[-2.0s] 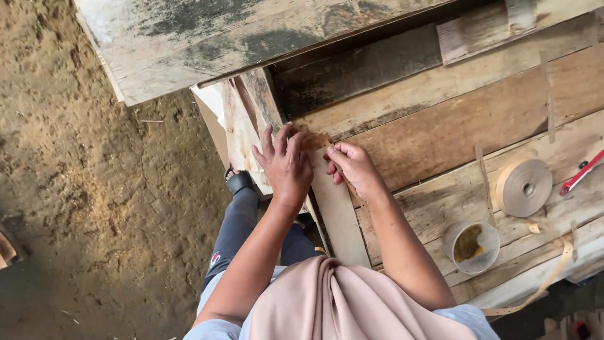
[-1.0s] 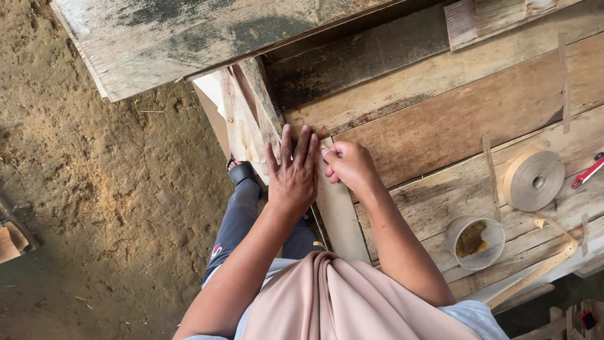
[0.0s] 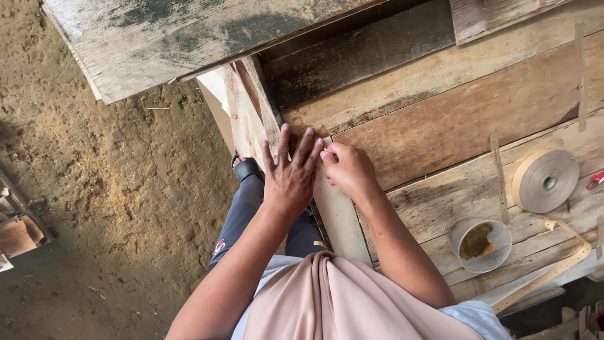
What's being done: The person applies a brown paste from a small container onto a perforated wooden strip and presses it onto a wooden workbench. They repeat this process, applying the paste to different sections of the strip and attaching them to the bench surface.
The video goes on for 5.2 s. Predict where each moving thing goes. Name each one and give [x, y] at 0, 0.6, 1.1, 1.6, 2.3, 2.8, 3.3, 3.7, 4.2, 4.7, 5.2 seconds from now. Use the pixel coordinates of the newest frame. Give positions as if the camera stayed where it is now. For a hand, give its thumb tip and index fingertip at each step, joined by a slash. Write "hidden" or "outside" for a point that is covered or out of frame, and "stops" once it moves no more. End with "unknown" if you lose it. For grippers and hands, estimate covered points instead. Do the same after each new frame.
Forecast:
perforated brown tape strip: [538, 281] [529, 274] [356, 250] [343, 246] [340, 238] [439, 271] [355, 254] [485, 270] [359, 254] [344, 251] outside
left hand: [315, 171]/[321, 141] [317, 177]/[325, 145] [326, 184]/[321, 171] [313, 176]/[310, 169] [312, 177]/[305, 170] [324, 199]/[331, 174] [317, 216]/[334, 185] [317, 215]/[335, 187] [307, 209]/[334, 187] [320, 207]/[328, 187] [360, 283]/[350, 239]
right hand: [324, 155]/[324, 164] [334, 154]/[329, 164] [324, 137]/[320, 135] [312, 134]/[314, 128] [307, 148]/[319, 131] [307, 156]/[322, 129] [337, 87]/[344, 54] [288, 94]/[309, 62] [294, 83]/[319, 49] [344, 103]/[348, 82] [358, 265]/[356, 246]

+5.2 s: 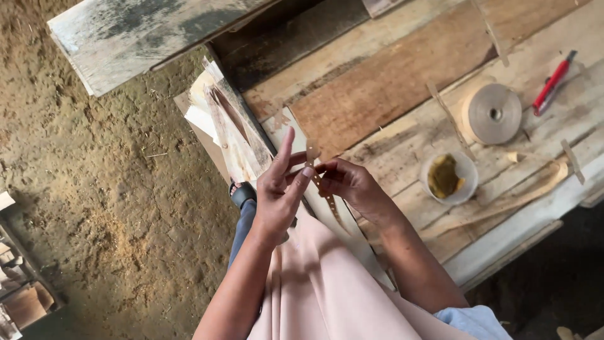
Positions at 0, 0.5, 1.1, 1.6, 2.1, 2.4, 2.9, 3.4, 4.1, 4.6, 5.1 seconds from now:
perforated brown tape strip: [425, 233] [462, 275] [432, 296] [448, 250] [445, 254] [475, 249] [541, 283] [471, 325] [438, 254] [439, 256] [437, 250]
left hand: [309, 171]/[290, 131] [331, 217]/[332, 200] [404, 296]/[399, 274] [449, 222]/[449, 232] [450, 204]/[455, 218] [500, 256]/[508, 275] [491, 310]/[492, 303] [414, 318]/[418, 297] [385, 335]/[389, 329] [392, 336]/[388, 322] [389, 333]/[384, 313]
right hand: [320, 184]/[316, 169] [366, 244]/[363, 242] [453, 273]/[453, 272] [522, 177]/[541, 162] [454, 208]/[428, 181] [450, 206]/[431, 182] [456, 232]/[424, 212] [504, 282]/[489, 255] [396, 310]/[394, 300] [391, 315]/[391, 304] [391, 314]/[391, 308]

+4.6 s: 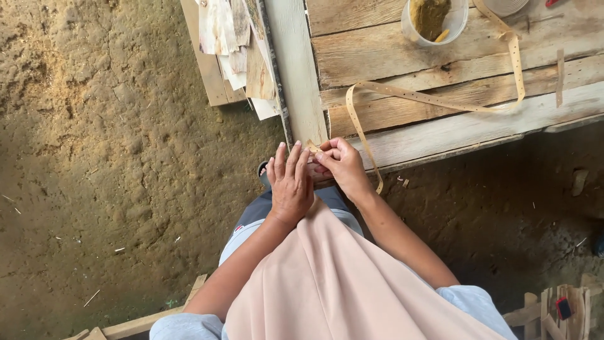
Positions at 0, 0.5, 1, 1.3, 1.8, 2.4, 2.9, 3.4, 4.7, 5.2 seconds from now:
perforated brown tape strip: [389, 91] [389, 89] [387, 88] [389, 88] [390, 87] [392, 88] [392, 88] [391, 89] [404, 88] [409, 92]
left hand: [307, 177]/[309, 150] [306, 177]/[308, 147] [305, 172]/[291, 141] [311, 176]/[312, 142] [311, 175]/[316, 147] [310, 181]/[319, 152] [317, 183]/[324, 156] [318, 140]/[315, 143] [298, 161]/[320, 146] [295, 169]/[315, 157]
right hand: [315, 154]/[320, 149] [315, 156]/[318, 155] [315, 149]/[315, 152] [316, 153]/[316, 156] [321, 159]/[319, 162] [325, 158]/[327, 162] [330, 147]/[326, 145] [318, 160]/[315, 159] [308, 161]/[302, 169] [306, 165]/[303, 173]

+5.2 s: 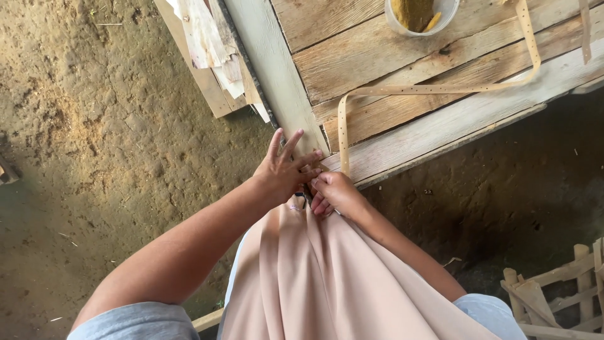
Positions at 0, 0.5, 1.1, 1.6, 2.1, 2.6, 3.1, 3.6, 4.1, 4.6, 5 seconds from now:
perforated brown tape strip: [406, 90] [407, 88] [362, 96] [393, 87] [420, 75] [443, 64] [445, 65] [447, 67] [448, 69] [448, 65] [454, 62]
left hand: [301, 190]/[318, 174] [306, 193]/[318, 175] [315, 146]/[310, 112] [316, 139]/[316, 113] [302, 139]/[303, 110] [348, 94]/[334, 66] [303, 103]/[319, 80] [307, 115]/[314, 87] [306, 121]/[315, 91] [330, 95]/[319, 60] [330, 93]/[318, 57]
right hand: [312, 182]/[311, 190] [350, 152]/[346, 157] [438, 84]/[428, 89] [484, 13]/[470, 24] unknown

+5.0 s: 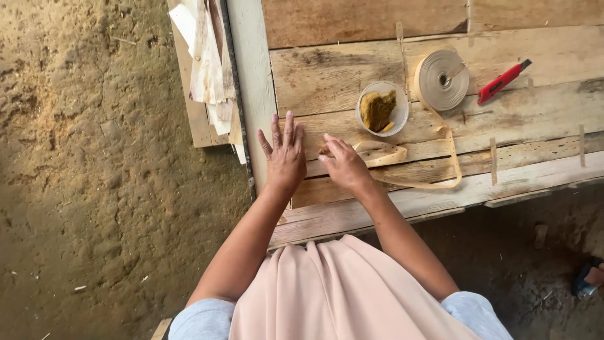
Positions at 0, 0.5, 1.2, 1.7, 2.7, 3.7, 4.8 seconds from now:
perforated brown tape strip: [396, 158] [422, 191] [388, 177] [411, 172] [433, 190] [408, 202] [420, 101]
roll of brown paper tape: [442, 80] [442, 80] [442, 80] [445, 74] [366, 117] [334, 148] [334, 148]
left hand: [302, 154]/[298, 125] [358, 168]/[337, 107] [370, 144]/[365, 143] [390, 118]/[387, 119] [422, 221]/[421, 222] [391, 208]/[393, 204] [393, 124]/[393, 131]
right hand: [321, 160]/[325, 151] [353, 144]/[343, 140] [432, 96]/[440, 84] [416, 97]/[436, 76] [369, 158]/[368, 129] [364, 164]/[352, 160] [530, 16]/[514, 25]

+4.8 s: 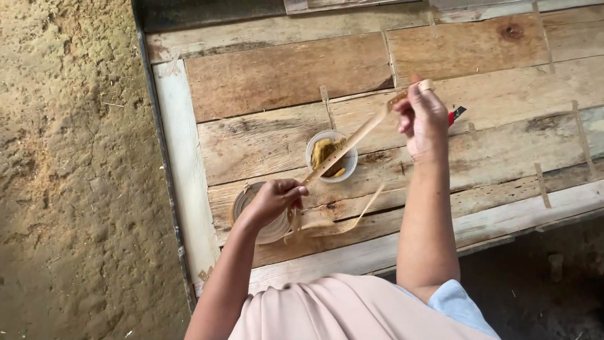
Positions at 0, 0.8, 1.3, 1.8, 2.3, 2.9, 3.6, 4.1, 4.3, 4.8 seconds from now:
perforated brown tape strip: [326, 167] [332, 171] [312, 195] [289, 206] [305, 236] [292, 260] [326, 261] [349, 204] [331, 187] [315, 189]
small plastic tub with brown contents: [331, 156] [332, 153] [315, 194] stops
left hand: [303, 191]/[305, 197] [325, 171]/[327, 181] [297, 216]/[300, 223] [281, 214]/[282, 224] [301, 200]/[299, 210] [291, 307]/[282, 328] [329, 259]/[335, 247] [307, 208]/[311, 157] [295, 161]/[308, 156] [301, 162]/[300, 158]
right hand: [415, 84]/[406, 91] [360, 148]/[359, 138] [360, 167]/[361, 144] [404, 170]/[401, 154] [318, 217]/[303, 192] [328, 218]/[305, 187] [313, 229]/[307, 194] [364, 225]/[359, 201] [350, 210]/[348, 198] [333, 193]/[337, 162]

